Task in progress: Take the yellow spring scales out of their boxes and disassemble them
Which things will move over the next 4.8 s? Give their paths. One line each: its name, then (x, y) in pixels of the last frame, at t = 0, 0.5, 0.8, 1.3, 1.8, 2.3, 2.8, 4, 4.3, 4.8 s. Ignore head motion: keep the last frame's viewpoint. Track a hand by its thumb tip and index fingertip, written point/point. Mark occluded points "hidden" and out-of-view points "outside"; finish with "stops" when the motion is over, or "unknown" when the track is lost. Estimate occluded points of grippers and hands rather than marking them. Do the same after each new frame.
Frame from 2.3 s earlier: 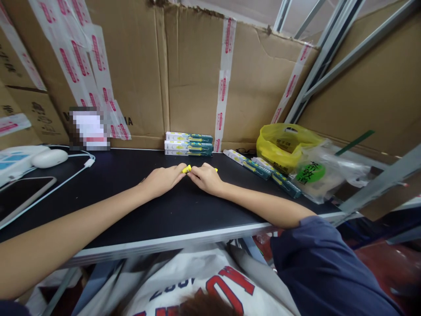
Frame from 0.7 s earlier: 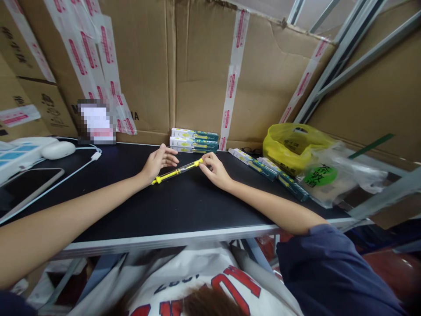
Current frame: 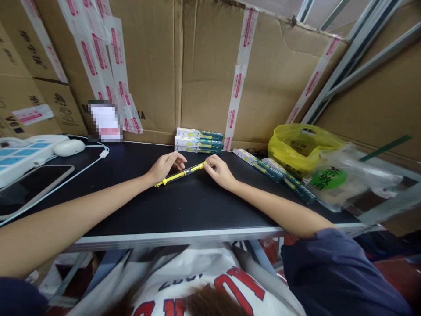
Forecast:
yellow spring scale rod: (164, 181) hidden hidden hidden hidden hidden (149, 195) hidden hidden hidden
clear plastic scale tube: (184, 173) (187, 169) (188, 170) hidden hidden hidden (177, 180) hidden hidden hidden
large yellow end cap: (202, 165) (197, 164) stops
left hand: (178, 152)/(185, 162) (192, 172)/(197, 162) (193, 174)/(198, 164) (193, 175)/(196, 167) (193, 174)/(197, 165) (193, 174)/(195, 170) (194, 169)/(193, 175) (192, 174)/(191, 170) stops
right hand: (204, 164)/(208, 170) (200, 172)/(203, 176) (198, 173)/(202, 176) (198, 175)/(200, 178) (199, 174)/(201, 178) (199, 173)/(203, 178) (199, 176)/(202, 173) (196, 173)/(198, 173) (196, 173)/(198, 175) (198, 172)/(201, 176)

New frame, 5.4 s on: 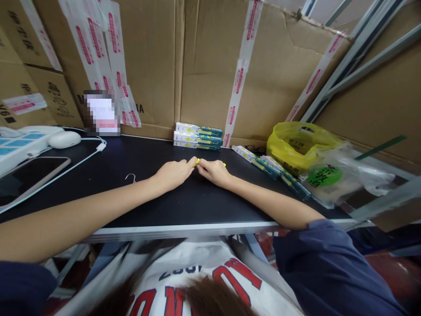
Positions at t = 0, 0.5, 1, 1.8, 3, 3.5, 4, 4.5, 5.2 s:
yellow spring scale rod: hidden hidden hidden hidden hidden (146, 173) (139, 176) (135, 175) (140, 178)
clear plastic scale tube: hidden hidden hidden (183, 165) (173, 158) (190, 182) (187, 174) (183, 168) (188, 174)
large yellow end cap: (197, 162) (195, 164) (193, 166) (190, 162) (183, 153) (201, 183) (197, 172) (191, 166) (199, 172)
metal hanging ring: hidden hidden hidden (189, 150) hidden (168, 152) (183, 155) stops
metal hook: (130, 177) (134, 176) (131, 175) (126, 175) (114, 167) (135, 171) (129, 174) (122, 174) (131, 173)
left hand: (192, 169)/(192, 163) (194, 171)/(191, 167) (193, 170)/(191, 167) (186, 168)/(183, 166) (180, 157)/(177, 155) (196, 186)/(195, 182) (193, 177)/(190, 174) (189, 170)/(188, 166) (195, 176)/(196, 171)
right hand: (198, 166)/(200, 169) (195, 167)/(199, 172) (196, 166)/(201, 173) (191, 146)/(191, 151) (144, 226)/(151, 246) (175, 154)/(172, 154) (199, 160)/(194, 162) (220, 164)/(217, 161) (201, 176)/(200, 171)

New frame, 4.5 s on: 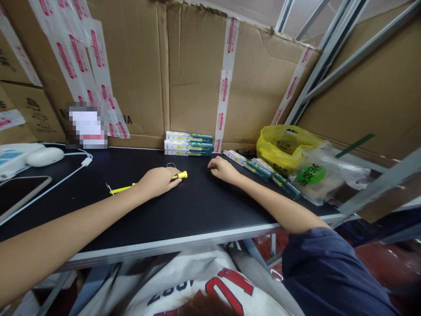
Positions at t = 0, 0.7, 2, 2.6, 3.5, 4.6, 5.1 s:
yellow spring scale rod: (124, 189) (129, 192) (130, 190) (127, 191) hidden (153, 181) (177, 184)
clear plastic scale tube: (174, 177) (180, 183) (183, 184) (183, 184) (189, 180) (182, 181) (186, 184)
large yellow end cap: (183, 175) (191, 180) (214, 166) (210, 163) (215, 166) stops
small yellow adjusting nut: (211, 172) (211, 172) (211, 172) (216, 165) (222, 170) stops
metal hook: (109, 189) (119, 188) hidden (123, 189) hidden hidden hidden
flat yellow indicator strip: hidden hidden (180, 185) (180, 185) (189, 181) (187, 181) (191, 184)
left hand: (181, 179)/(180, 175) (187, 185)/(188, 180) (185, 186)/(191, 180) (183, 188)/(188, 181) (179, 183)/(180, 182) (159, 151)/(165, 166) (178, 187)/(177, 182)
right hand: (213, 170)/(209, 168) (193, 184)/(192, 179) (211, 171)/(208, 165) (208, 165)/(207, 163) (224, 166)/(221, 161) (197, 185)/(197, 180) (196, 188)/(191, 181)

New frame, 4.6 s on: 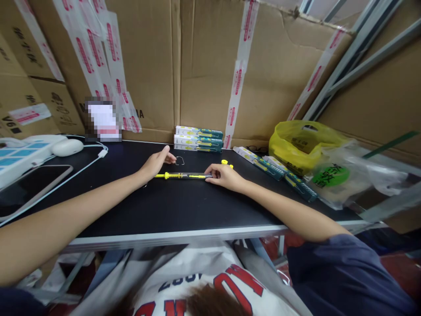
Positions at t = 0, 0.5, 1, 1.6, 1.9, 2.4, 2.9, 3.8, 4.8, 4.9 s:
yellow spring scale rod: (163, 176) (186, 179) (184, 178) (184, 178) (184, 178) (179, 179) (181, 172) (186, 167) stops
clear plastic scale tube: (191, 176) (195, 179) (193, 177) (194, 177) (193, 177) (196, 180) (201, 171) (210, 166) (219, 147) (229, 134)
flat yellow indicator strip: (196, 176) (200, 180) (200, 178) (201, 178) (201, 179) (202, 180) (209, 172) (215, 165) (214, 150) (214, 155)
left hand: (170, 146)/(175, 161) (187, 182)/(186, 177) (186, 181)/(184, 178) (185, 180)/(185, 178) (185, 180)/(185, 178) (186, 183)/(186, 179) (185, 177)/(187, 174) (185, 171)/(186, 169) (190, 172)/(188, 174) (189, 171)/(187, 177)
right hand: (206, 181)/(206, 176) (205, 184)/(200, 177) (221, 164)/(219, 164) (230, 171)/(226, 172) (229, 171)/(224, 170) (210, 183)/(207, 176) (207, 174)/(209, 173) (211, 168)/(216, 164) (223, 143)/(222, 142) (233, 125)/(231, 127)

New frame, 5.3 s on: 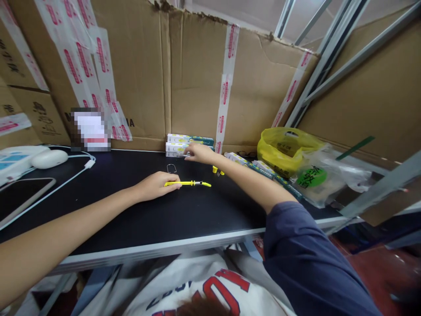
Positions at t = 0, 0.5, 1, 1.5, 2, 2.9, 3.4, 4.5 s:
flat yellow indicator strip: (206, 184) (207, 185) (205, 186) (200, 181) (195, 182) (196, 184) (193, 186) (210, 166)
left hand: (182, 185)/(177, 190) (181, 186)/(178, 190) (179, 183)/(174, 187) (181, 185)/(180, 184) (187, 186)/(187, 185) (186, 187)/(185, 186) (186, 188)/(185, 188) (183, 184)/(185, 181)
right hand: (187, 158)/(186, 153) (186, 161)/(185, 156) (193, 170)/(192, 171) (196, 182)/(193, 183) (197, 183)/(194, 184) (196, 185)/(198, 186) (194, 188)/(198, 189) (209, 165)/(213, 171)

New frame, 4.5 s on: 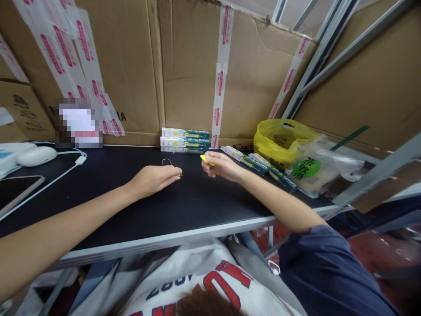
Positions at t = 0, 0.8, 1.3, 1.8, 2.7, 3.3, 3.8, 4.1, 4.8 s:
yellow spring scale rod: hidden (172, 179) (174, 182) (180, 183) (182, 175) (180, 178) (177, 176) (180, 181) (179, 180)
flat yellow indicator strip: (205, 159) (222, 170) stops
left hand: (178, 178)/(181, 175) (175, 182)/(183, 175) (181, 184)/(186, 176) (179, 181)/(184, 181) (175, 178)/(185, 180) (183, 180)/(185, 177) (178, 179)/(181, 178) (185, 191)/(183, 183) (183, 182)/(179, 185)
right hand: (204, 158)/(208, 164) (221, 164)/(224, 169) (189, 185)/(190, 177) (187, 190)/(187, 188) (195, 170)/(194, 178) (191, 178)/(191, 184) (188, 188)/(192, 188) (187, 195)/(193, 192) (185, 191)/(192, 189)

